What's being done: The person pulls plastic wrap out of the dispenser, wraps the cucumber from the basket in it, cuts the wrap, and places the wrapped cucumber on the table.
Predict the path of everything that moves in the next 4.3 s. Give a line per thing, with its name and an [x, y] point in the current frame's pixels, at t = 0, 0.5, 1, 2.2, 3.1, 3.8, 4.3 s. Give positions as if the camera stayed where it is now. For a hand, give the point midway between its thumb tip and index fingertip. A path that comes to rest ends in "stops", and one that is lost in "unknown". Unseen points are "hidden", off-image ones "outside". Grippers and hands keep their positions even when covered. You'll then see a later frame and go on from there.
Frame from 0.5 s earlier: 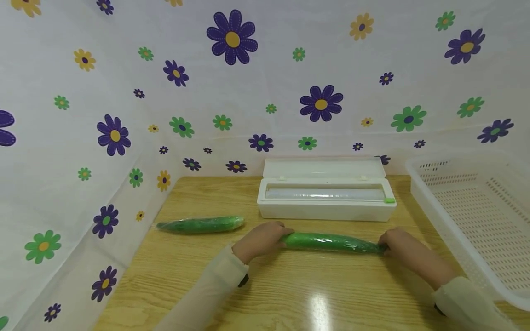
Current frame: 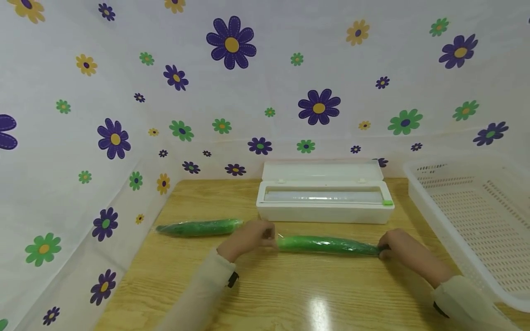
left hand: [267, 236] [264, 225] [270, 230] [264, 236] [281, 233] [288, 230] [303, 230]
right hand: [364, 251] [364, 251] [363, 249] [360, 242] [352, 239] stops

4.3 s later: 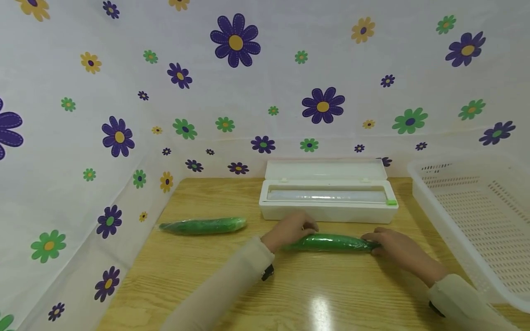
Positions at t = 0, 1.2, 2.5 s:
left hand: [306, 229] [292, 228] unknown

